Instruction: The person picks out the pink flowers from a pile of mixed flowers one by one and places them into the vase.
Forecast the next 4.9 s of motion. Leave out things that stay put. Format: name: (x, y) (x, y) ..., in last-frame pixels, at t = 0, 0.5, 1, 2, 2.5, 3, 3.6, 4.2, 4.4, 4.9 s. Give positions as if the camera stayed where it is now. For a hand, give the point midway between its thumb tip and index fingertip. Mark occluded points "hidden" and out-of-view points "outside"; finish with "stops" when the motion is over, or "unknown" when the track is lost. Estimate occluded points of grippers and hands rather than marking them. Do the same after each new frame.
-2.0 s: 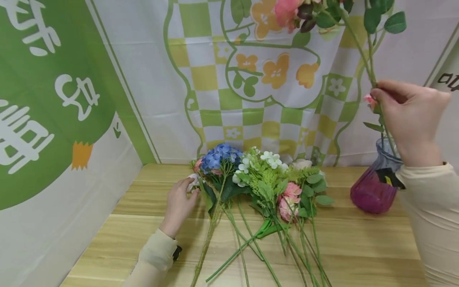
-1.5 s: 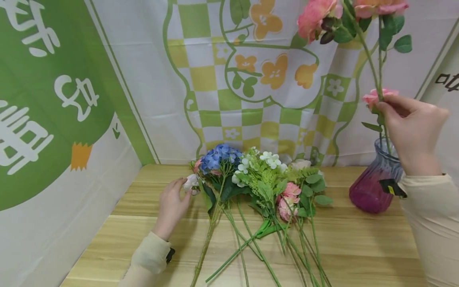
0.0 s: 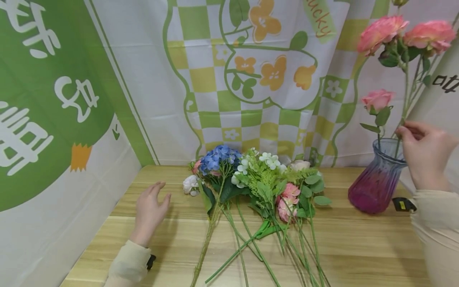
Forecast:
coral pink peony stem with two large blooms: (407, 78) (414, 80) (417, 78) (391, 76) stops
left hand: (163, 188) (159, 189) (156, 190) (155, 190) (159, 188) (178, 177) (196, 170) (239, 176) (254, 180) (277, 195)
right hand: (392, 124) (394, 127) (395, 126) (381, 124) (396, 119) (393, 121) (353, 142) (325, 158) (320, 162) (317, 165)

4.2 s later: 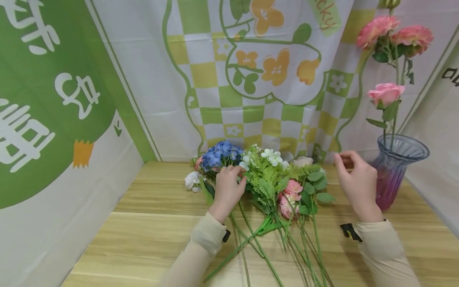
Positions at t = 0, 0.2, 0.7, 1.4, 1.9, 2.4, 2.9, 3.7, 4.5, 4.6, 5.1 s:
hot pink rose with dark leaves: hidden hidden hidden hidden (279, 197) (276, 199) (276, 193) (280, 185) (279, 172) (279, 172) (278, 166)
left hand: (240, 173) (255, 177) (279, 193) (278, 194) (269, 191) (265, 191) (270, 188) (271, 182) (275, 171) (275, 170) (274, 165)
right hand: (328, 155) (324, 159) (320, 162) (322, 161) (324, 161) (325, 161) (322, 162) (321, 161) (317, 160) (316, 159) (308, 160)

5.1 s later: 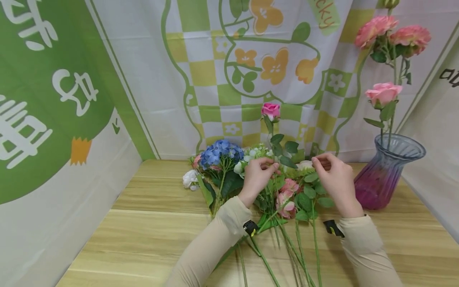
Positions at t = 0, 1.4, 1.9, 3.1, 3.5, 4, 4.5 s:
hot pink rose with dark leaves: (276, 165) (256, 142) (261, 145) (276, 154) (279, 154) (292, 156) (320, 141)
left hand: (272, 163) (252, 137) (256, 142) (269, 151) (270, 149) (260, 155) (226, 160)
right hand: (305, 158) (291, 156) (284, 155) (276, 161) (278, 160) (288, 157) (314, 142)

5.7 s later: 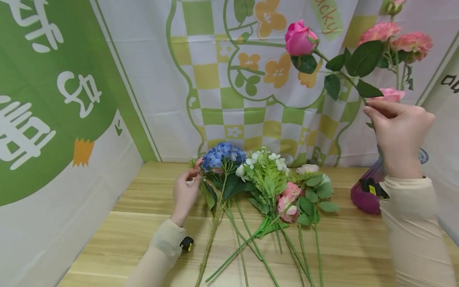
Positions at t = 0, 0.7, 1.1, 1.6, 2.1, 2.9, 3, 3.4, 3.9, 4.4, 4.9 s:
hot pink rose with dark leaves: (364, 100) (374, 79) (369, 74) (366, 69) (363, 66) (382, 83) (387, 86) (406, 95) (419, 103) (422, 107) (426, 110)
left hand: (194, 173) (183, 179) (182, 179) (182, 179) (181, 178) (179, 178) (179, 178) (177, 180) (171, 183) (167, 185) (161, 188)
right hand: (357, 102) (369, 80) (364, 75) (362, 67) (358, 64) (376, 84) (381, 86) (396, 95) (407, 105) (409, 113) (412, 117)

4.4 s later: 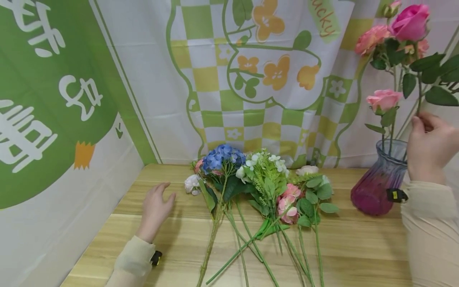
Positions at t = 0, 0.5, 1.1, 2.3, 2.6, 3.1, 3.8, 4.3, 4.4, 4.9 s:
hot pink rose with dark leaves: (419, 108) (423, 110) (420, 116) stops
left hand: (168, 187) (162, 190) (158, 191) (154, 192) (154, 192) (154, 192) (170, 184) (200, 176) (206, 175) (241, 185)
right hand: (407, 114) (410, 118) (407, 127) (407, 131) (406, 131) (410, 131) (421, 133) (379, 142) (372, 143) (342, 150)

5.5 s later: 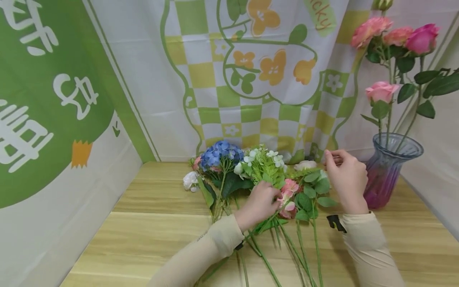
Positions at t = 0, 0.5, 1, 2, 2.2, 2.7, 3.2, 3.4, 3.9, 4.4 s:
pink peony stem with small bud: (288, 204) (288, 204) (292, 190) (290, 185) (289, 182) (295, 184) (303, 188) (303, 192) (303, 187) (306, 185)
pale cream rose: (305, 166) (305, 166) (305, 166) (297, 163) (296, 162) (304, 159) (314, 155) (312, 160) (309, 149) hidden
left hand: (274, 199) (284, 209) (286, 210) (291, 200) (292, 200) (291, 199) (298, 200) (298, 196) stops

